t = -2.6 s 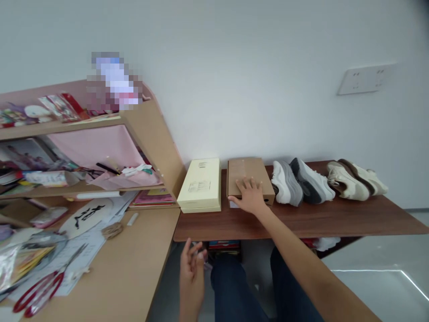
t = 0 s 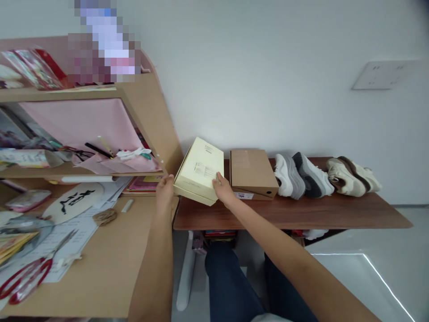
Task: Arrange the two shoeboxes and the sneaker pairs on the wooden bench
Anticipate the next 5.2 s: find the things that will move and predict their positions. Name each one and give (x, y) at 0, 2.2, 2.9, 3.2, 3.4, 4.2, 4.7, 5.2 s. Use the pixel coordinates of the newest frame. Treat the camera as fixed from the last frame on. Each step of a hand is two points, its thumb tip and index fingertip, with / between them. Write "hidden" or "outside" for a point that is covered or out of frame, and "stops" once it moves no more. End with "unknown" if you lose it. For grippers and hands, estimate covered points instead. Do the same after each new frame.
pale yellow shoebox: (200, 171) (213, 171) (200, 173) (203, 175) stops
left hand: (172, 175)/(174, 175) (197, 191)/(199, 192) (176, 182)/(177, 179) (181, 185)/(180, 181) (183, 185)/(182, 181) (201, 180)/(192, 172) (241, 173)/(231, 165) (234, 178)/(235, 177)
right hand: (213, 180)/(218, 173) (222, 171)/(224, 164) (210, 179)/(217, 174) (215, 184)/(223, 177) (217, 185)/(224, 178) (237, 182)/(241, 169) (259, 175)/(264, 167) (260, 175)/(265, 167)

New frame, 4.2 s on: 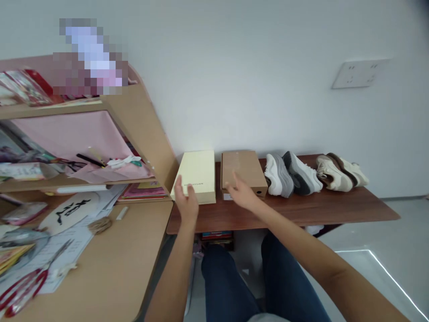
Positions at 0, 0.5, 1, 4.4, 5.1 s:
left hand: (190, 185)/(181, 177) (231, 175)/(221, 168) (225, 180)/(226, 179) (222, 181)/(219, 175) (245, 171)/(239, 160)
right hand: (225, 184)/(230, 171) (249, 176)/(254, 168) (249, 177)/(255, 168) (260, 177)/(257, 175) (277, 169)/(273, 163)

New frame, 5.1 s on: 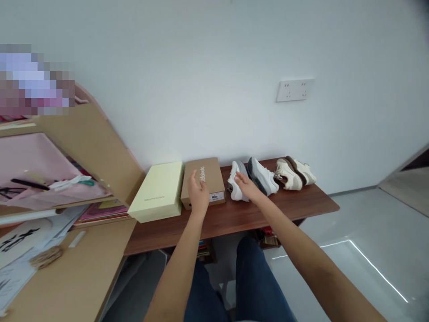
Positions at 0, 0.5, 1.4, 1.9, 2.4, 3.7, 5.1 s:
white sneaker with gray sole: (262, 176) (263, 176) (263, 173) (259, 170) (253, 170) stops
cream sneaker with brown sole: (288, 174) (288, 174) (288, 174) (288, 174) (288, 174) (287, 174) (271, 166)
cream sneaker with brown sole: (303, 171) (303, 171) (303, 171) (303, 171) (303, 171) (304, 171) (288, 163)
left hand: (201, 181)/(196, 171) (239, 192)/(236, 182) (240, 192)/(240, 184) (242, 187)/(245, 183) (239, 186)/(242, 183) (289, 189)/(285, 183) (282, 177)/(281, 174)
right hand: (233, 177)/(233, 171) (273, 174)/(271, 169) (269, 182)/(267, 179) (263, 182)/(262, 175) (257, 182)/(254, 177) (312, 177)/(311, 174) (297, 172)/(292, 168)

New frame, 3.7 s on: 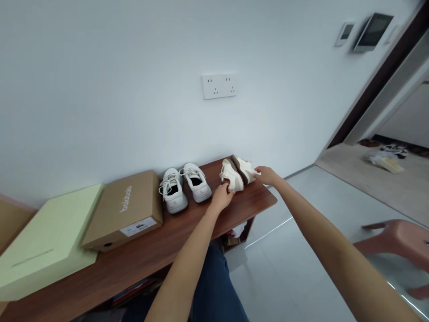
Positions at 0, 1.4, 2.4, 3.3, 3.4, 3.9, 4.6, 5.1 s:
pale yellow shoebox: (50, 240) (50, 240) (50, 240) (50, 240) (50, 240) (50, 240) (4, 267) (0, 267)
cream sneaker with brown sole: (231, 176) (217, 169) (218, 170) (218, 176) stops
cream sneaker with brown sole: (247, 170) (232, 164) (232, 166) (232, 171) stops
left hand: (233, 193)/(230, 186) (225, 181)/(226, 177) (227, 181)/(227, 177) (173, 304)/(176, 318) (164, 320)/outside outside outside (57, 278)/(32, 267)
right hand: (253, 176)/(253, 172) (240, 173)/(236, 169) (238, 171)/(237, 167) (228, 270)/(225, 267) (211, 301)/(207, 302) (95, 304)/(85, 294) (51, 283)/(47, 289) (57, 273)/(58, 278)

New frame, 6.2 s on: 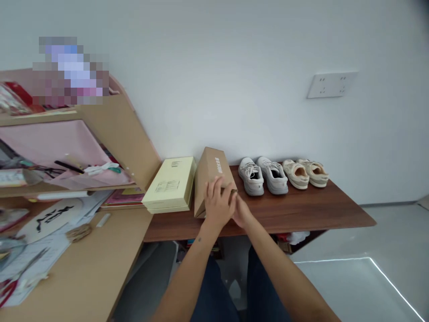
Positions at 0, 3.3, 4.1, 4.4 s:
left hand: (234, 193)/(232, 182) (278, 216)/(268, 205) (160, 190)/(151, 188) (166, 191)/(159, 192)
right hand: (231, 191)/(222, 194) (355, 187)/(358, 184) (207, 198)/(216, 180) (212, 197)/(221, 180)

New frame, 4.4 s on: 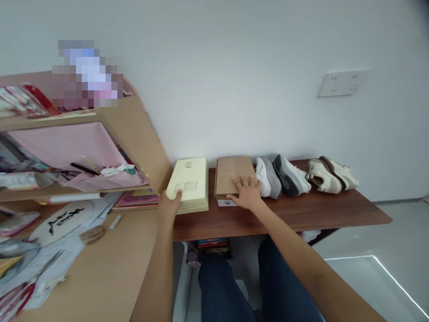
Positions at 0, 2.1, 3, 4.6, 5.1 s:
left hand: (180, 191)/(172, 193) (161, 193)/(174, 191) (160, 186)/(162, 188) (178, 205)/(180, 204) (162, 199)/(162, 197)
right hand: (226, 197)/(233, 180) (195, 189)/(205, 180) (199, 187)/(203, 181) (200, 187)/(207, 179) (202, 189)/(206, 184)

